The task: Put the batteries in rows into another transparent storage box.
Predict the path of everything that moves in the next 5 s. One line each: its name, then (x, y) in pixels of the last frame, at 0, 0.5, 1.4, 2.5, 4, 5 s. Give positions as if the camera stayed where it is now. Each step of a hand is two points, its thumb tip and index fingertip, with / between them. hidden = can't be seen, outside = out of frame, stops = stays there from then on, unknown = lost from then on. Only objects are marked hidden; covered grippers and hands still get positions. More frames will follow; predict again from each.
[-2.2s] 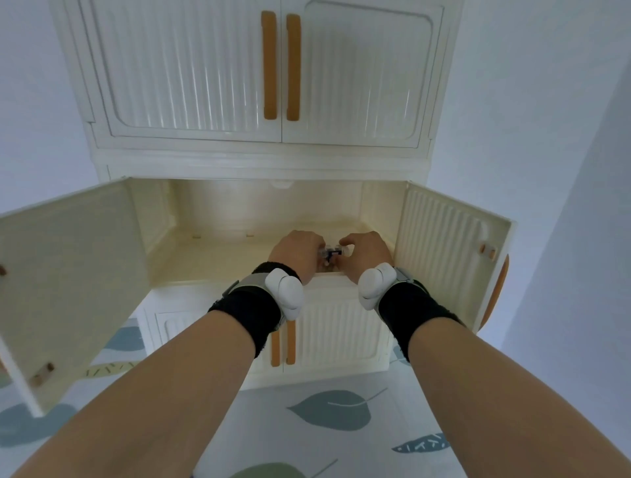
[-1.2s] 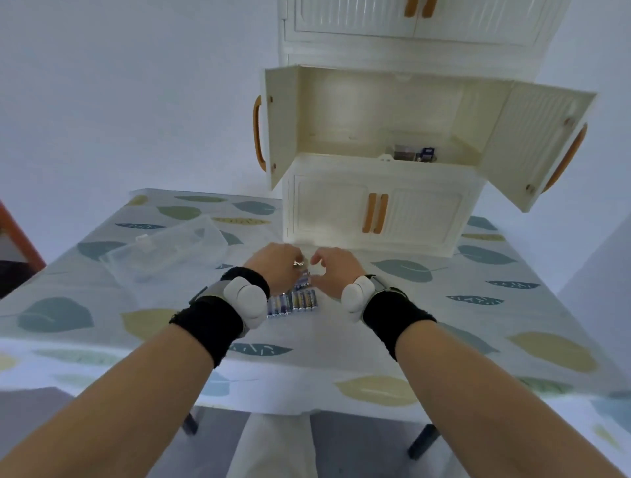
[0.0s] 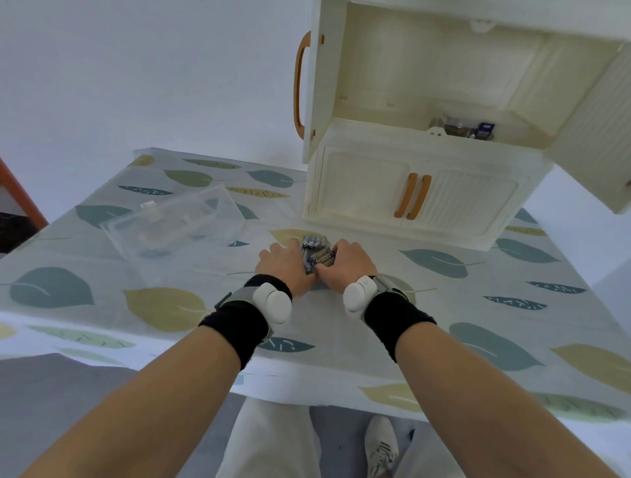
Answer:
large clear storage box with white latch: (177, 232) (177, 232) (177, 232) (177, 232) (244, 277) (390, 294)
bunch of blue battery packs: (319, 256) (318, 253) (260, 191) (241, 269) (394, 300) (394, 300)
bunch of blue battery packs: (304, 254) (300, 242) (205, 202) (218, 291) (371, 304) (371, 304)
row of blue batteries: (314, 241) (314, 241) (314, 241) hidden (308, 241) (408, 250)
left hand: (316, 273)/(291, 253) (301, 253)/(290, 235) (215, 212)/(190, 202) (236, 278)/(218, 258) (199, 251)/(189, 232) (367, 251)/(352, 230)
right hand: (313, 266)/(330, 260) (316, 272)/(329, 262) (246, 201)/(265, 189) (240, 276)/(248, 272) (298, 251)/(299, 246) (407, 264)/(409, 244)

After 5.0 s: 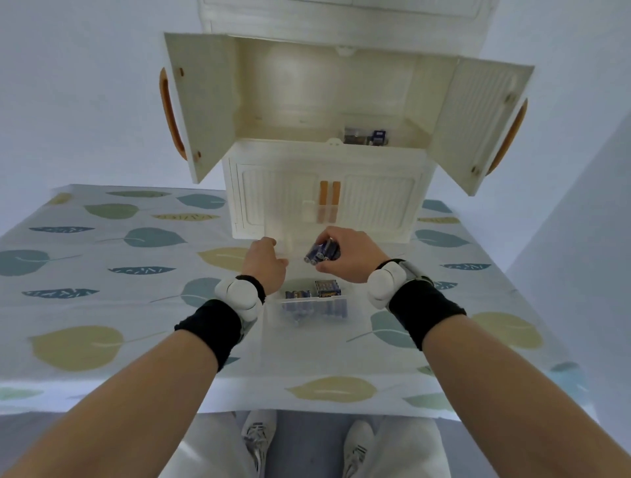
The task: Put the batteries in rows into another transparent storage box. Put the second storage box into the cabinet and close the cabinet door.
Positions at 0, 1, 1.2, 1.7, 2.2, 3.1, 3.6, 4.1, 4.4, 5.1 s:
large clear storage box with white latch: (315, 296) (319, 296) (320, 304) (314, 311) (313, 311) (330, 234) (318, 74) (310, 72) (304, 93) (324, 77)
bunch of blue battery packs: (325, 298) (325, 298) (325, 298) (325, 298) (325, 298) (335, 251) (325, 137) (316, 121) (309, 135) (313, 117)
bunch of blue battery packs: (299, 304) (299, 304) (299, 304) (299, 304) (299, 304) (303, 253) (292, 132) (289, 118) (288, 135) (286, 123)
row of blue batteries: (322, 251) (303, 291) (303, 291) (303, 291) (303, 291) hidden hidden hidden hidden hidden
left hand: (285, 258)/(271, 241) (246, 192)/(277, 216) (265, 205)/(280, 252) (306, 277)/(284, 276) (305, 279)/(286, 277) (316, 240)/(294, 193) (298, 101)/(280, 54) (287, 97)/(278, 63) (276, 118)/(274, 85) (280, 51)/(278, 11)
right hand: (317, 265)/(319, 246) (392, 181)/(384, 201) (382, 195)/(363, 219) (315, 292)/(329, 265) (315, 313)/(330, 263) (332, 252)/(354, 192) (317, 117)/(338, 67) (306, 104)/(325, 65) (304, 119)/(318, 85) (357, 94)/(372, 65)

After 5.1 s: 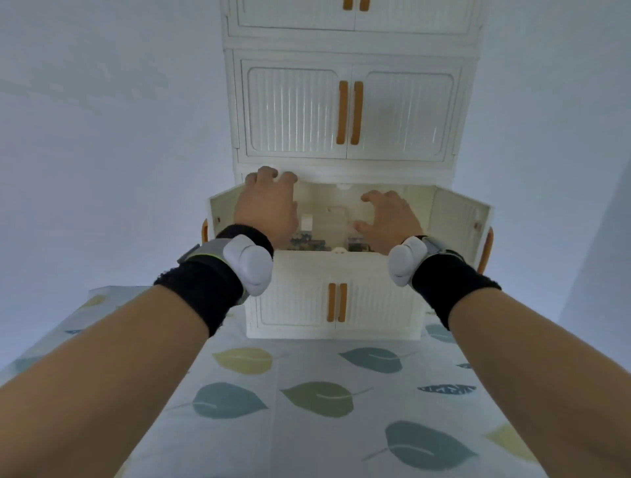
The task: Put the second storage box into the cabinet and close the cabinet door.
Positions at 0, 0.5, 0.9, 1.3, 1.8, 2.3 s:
cream cabinet door with orange handle: (224, 212) (244, 233) (289, 223) (291, 217) (289, 220) (286, 209)
cream cabinet door with orange handle: (461, 227) (456, 240) (406, 228) (396, 220) (393, 216) (397, 206)
left hand: (291, 200)/(291, 174) (230, 221)/(228, 199) (322, 202)/(297, 200) (335, 184)/(331, 211) (330, 184)/(333, 204) (340, 188)/(325, 199)
right hand: (354, 222)/(364, 199) (460, 242)/(479, 208) (385, 207)/(387, 192) (354, 192)/(364, 203) (352, 184)/(364, 204) (345, 192)/(367, 201)

